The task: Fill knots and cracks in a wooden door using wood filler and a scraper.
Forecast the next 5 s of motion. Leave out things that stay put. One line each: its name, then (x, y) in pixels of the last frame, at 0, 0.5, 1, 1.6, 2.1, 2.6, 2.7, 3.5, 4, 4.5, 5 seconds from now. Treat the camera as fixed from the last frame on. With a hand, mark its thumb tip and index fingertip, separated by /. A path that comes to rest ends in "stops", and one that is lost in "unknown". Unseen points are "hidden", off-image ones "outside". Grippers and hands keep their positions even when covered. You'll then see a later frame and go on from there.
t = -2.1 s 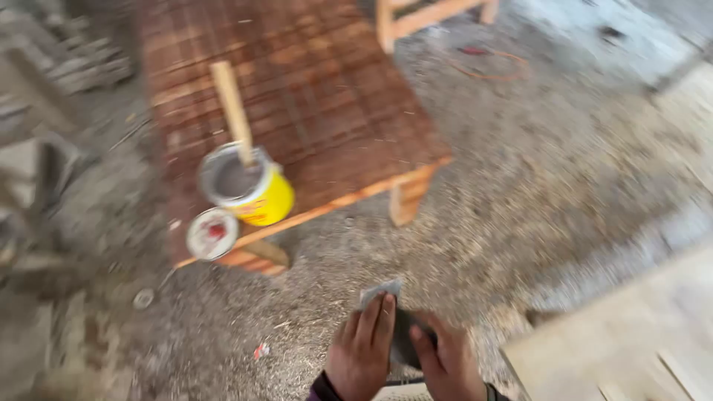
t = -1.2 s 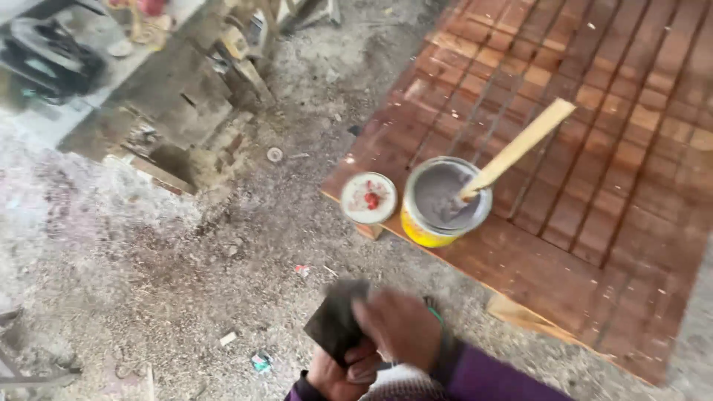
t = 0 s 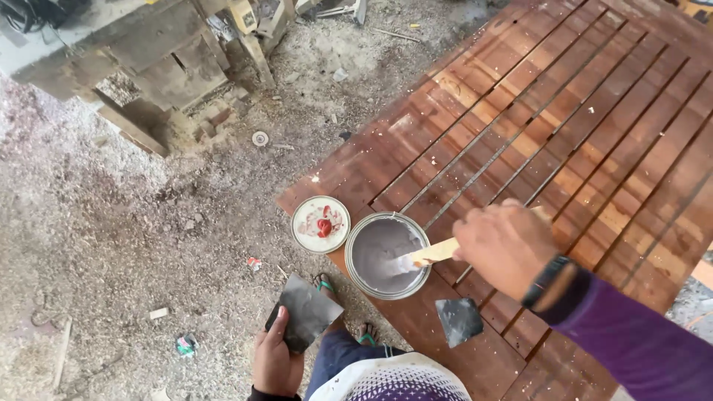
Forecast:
square metal scraper blade: (304, 313) (312, 292) (327, 272) (348, 260) (365, 259) (371, 269) (371, 271) (369, 286) (363, 292) (321, 286) (252, 321)
wooden stirring stick: (468, 242) (454, 249) (466, 274) (532, 266) (480, 287) (470, 295) (471, 295) (486, 299) (503, 285) (455, 238) (453, 238)
left hand: (280, 309)/(292, 303) (288, 287)/(302, 279) (298, 261)/(321, 258) (320, 245)/(341, 247) (336, 237)/(356, 236) (341, 242)/(359, 237) (340, 244)/(357, 238) (344, 252)/(363, 247) (339, 256)/(360, 258) (302, 289)/(299, 270) (211, 310)/(236, 297)
right hand: (457, 254)/(472, 241) (437, 255)/(461, 246) (507, 294)/(522, 289) (599, 296)/(603, 283) (533, 310)/(542, 297) (554, 319)/(516, 298) (546, 325)/(504, 294) (561, 318)/(505, 297) (563, 302)/(523, 284) (445, 248)/(437, 234) (458, 312)/(479, 305)

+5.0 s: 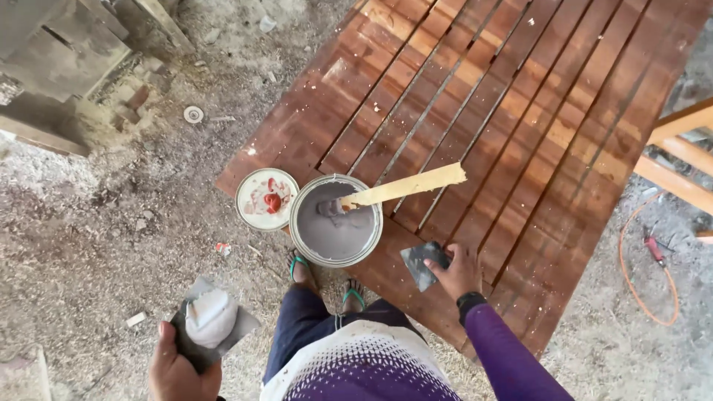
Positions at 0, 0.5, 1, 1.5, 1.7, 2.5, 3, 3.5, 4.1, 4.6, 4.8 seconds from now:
square metal scraper blade: (212, 323) (161, 266) (92, 236) (84, 233) (87, 232) (77, 232) (62, 224) (38, 267) outside outside outside
mottled metal scraper blade: (424, 265) (418, 290) (260, 257) (243, 198) (256, 187) (262, 185) (230, 205) outside outside outside outside
left hand: (160, 325)/(188, 303) (111, 251)/(147, 237) (44, 221)/(76, 216) (39, 218)/(71, 213) (42, 216)/(72, 213) (35, 215)/(65, 211) (22, 208)/(62, 203) outside/(31, 248) outside outside outside
right hand: (424, 260)/(443, 249) (420, 288)/(424, 278) (266, 264)/(264, 255) (261, 214)/(246, 196) (271, 202)/(258, 187) (270, 204)/(262, 189) (239, 209)/(232, 194) (15, 249)/outside outside outside outside

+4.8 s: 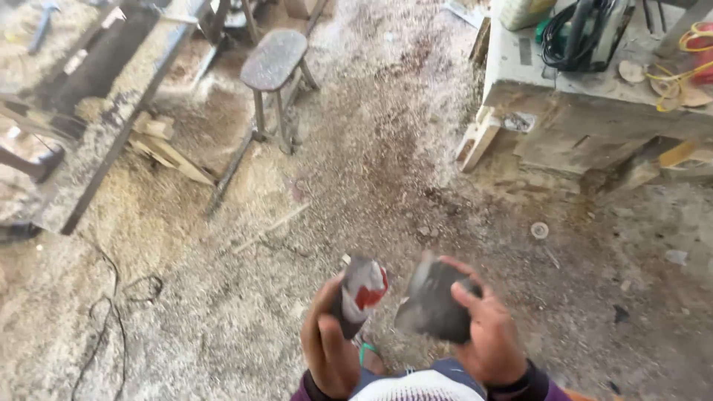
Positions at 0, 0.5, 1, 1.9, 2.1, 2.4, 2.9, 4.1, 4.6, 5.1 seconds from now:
square metal scraper blade: (359, 296) (331, 253) (343, 239) (371, 244) (341, 250) (347, 244) (337, 244) (372, 200) (355, 245) (339, 234)
mottled metal scraper blade: (437, 301) (371, 258) (400, 160) (392, 179) (411, 150) (384, 172) (365, 219) (395, 210) (408, 176) (380, 168)
left hand: (318, 309)/(340, 271) (347, 296)/(336, 250) (290, 236)/(318, 224) (338, 224)/(365, 207) (316, 230)/(341, 226) (314, 225)/(339, 210) (297, 247)/(325, 225) (392, 247)/(377, 209) (338, 247)/(340, 237) (297, 227)/(320, 218)
right hand: (455, 292)/(445, 269) (378, 235)/(353, 229) (404, 139)/(380, 138) (397, 153)/(369, 149) (426, 133)/(403, 119) (411, 178)/(390, 148) (381, 252)/(368, 244) (396, 189)/(371, 191) (420, 176)/(403, 159) (400, 189)/(382, 184)

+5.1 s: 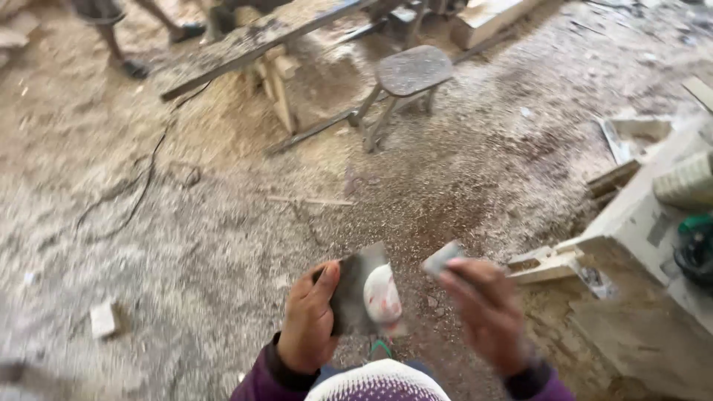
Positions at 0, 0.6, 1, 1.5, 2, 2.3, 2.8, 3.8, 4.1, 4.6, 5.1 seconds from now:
square metal scraper blade: (365, 293) (367, 304) (369, 295) (419, 297) (375, 299) (362, 283) (375, 280) (371, 279) (350, 249) (418, 283) (373, 284)
mottled metal scraper blade: (446, 261) (408, 284) (398, 308) (424, 312) (459, 287) (401, 297) (462, 243) (416, 287) (446, 281) (430, 299) (417, 291)
left hand: (334, 259)/(359, 264) (343, 278)/(364, 282) (349, 265)/(377, 268) (387, 346)/(396, 296) (352, 316)/(355, 298) (345, 255)/(377, 266) (344, 250)/(367, 261) (350, 258)/(380, 265) (356, 249)/(373, 241) (410, 304)/(421, 289) (358, 259)/(371, 263)
right hand: (450, 293)/(437, 277) (412, 328)/(383, 311) (402, 340)/(389, 329) (449, 292)/(425, 268) (482, 288)/(477, 260) (389, 342)/(387, 321) (465, 280)/(452, 251) (408, 327)/(404, 307) (458, 291)/(454, 266) (453, 288)/(426, 276) (421, 318)/(430, 298)

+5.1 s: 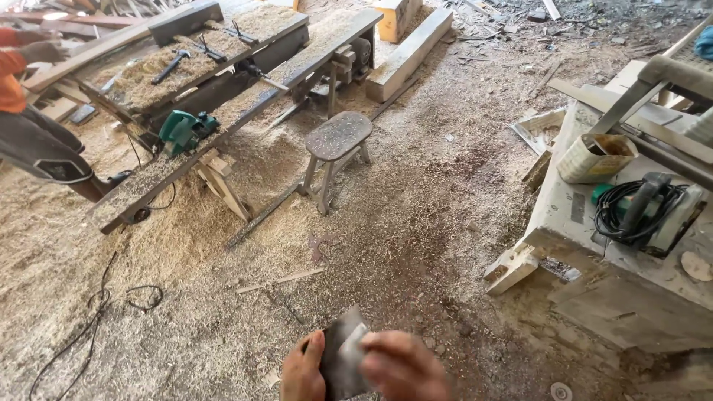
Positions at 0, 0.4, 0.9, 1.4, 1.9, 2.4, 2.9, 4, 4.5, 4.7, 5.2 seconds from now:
square metal scraper blade: (340, 354) (324, 360) (345, 369) (339, 352) (328, 336) (375, 351) (336, 359) (333, 369) (335, 359) (321, 347) (374, 357)
mottled metal scraper blade: (359, 354) (371, 322) (368, 331) (351, 367) (396, 348) (411, 352) (350, 371) (349, 367) (379, 329) (399, 345) (404, 359)
left hand: (318, 334)/(333, 334) (296, 338)/(326, 332) (317, 343)/(339, 344) (317, 337)/(343, 336) (294, 347)/(307, 317) (381, 393)/(370, 355) (309, 338)/(341, 335) (309, 341)/(332, 337) (298, 338)/(332, 327) (276, 379)/(290, 334) outside/(368, 365)
right hand: (370, 379)/(371, 357) (375, 354)/(358, 339) (390, 368)/(350, 350) outside/(349, 399) (417, 324)/(401, 310) (425, 323)/(399, 314) outside outside/(339, 400) (397, 360)/(379, 337) (419, 327)/(404, 303) (418, 337)/(389, 323)

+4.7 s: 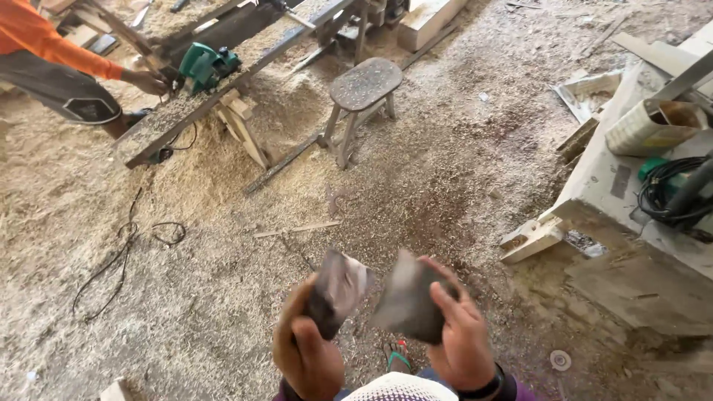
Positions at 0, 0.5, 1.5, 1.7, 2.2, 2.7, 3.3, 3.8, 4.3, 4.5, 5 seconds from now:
square metal scraper blade: (338, 293) (391, 308) (359, 331) (351, 312) (382, 294) (373, 294) (338, 355) outside outside outside outside
mottled metal scraper blade: (414, 299) (419, 312) (418, 282) (411, 301) (401, 303) (438, 283) (369, 313) outside outside outside outside
left hand: (291, 318)/(307, 278) (387, 363)/(384, 315) (329, 291)/(361, 294) (320, 285)/(345, 283) (379, 320)/(379, 299) (371, 306)/(367, 284) (304, 341)/(332, 323) outside outside outside outside
right hand: (437, 284)/(423, 259) (436, 293)/(407, 277) (440, 272)/(421, 248) (431, 281)/(403, 260) (417, 287)/(398, 278) (464, 270)/(447, 247) (398, 335)/(371, 334) outside outside outside outside

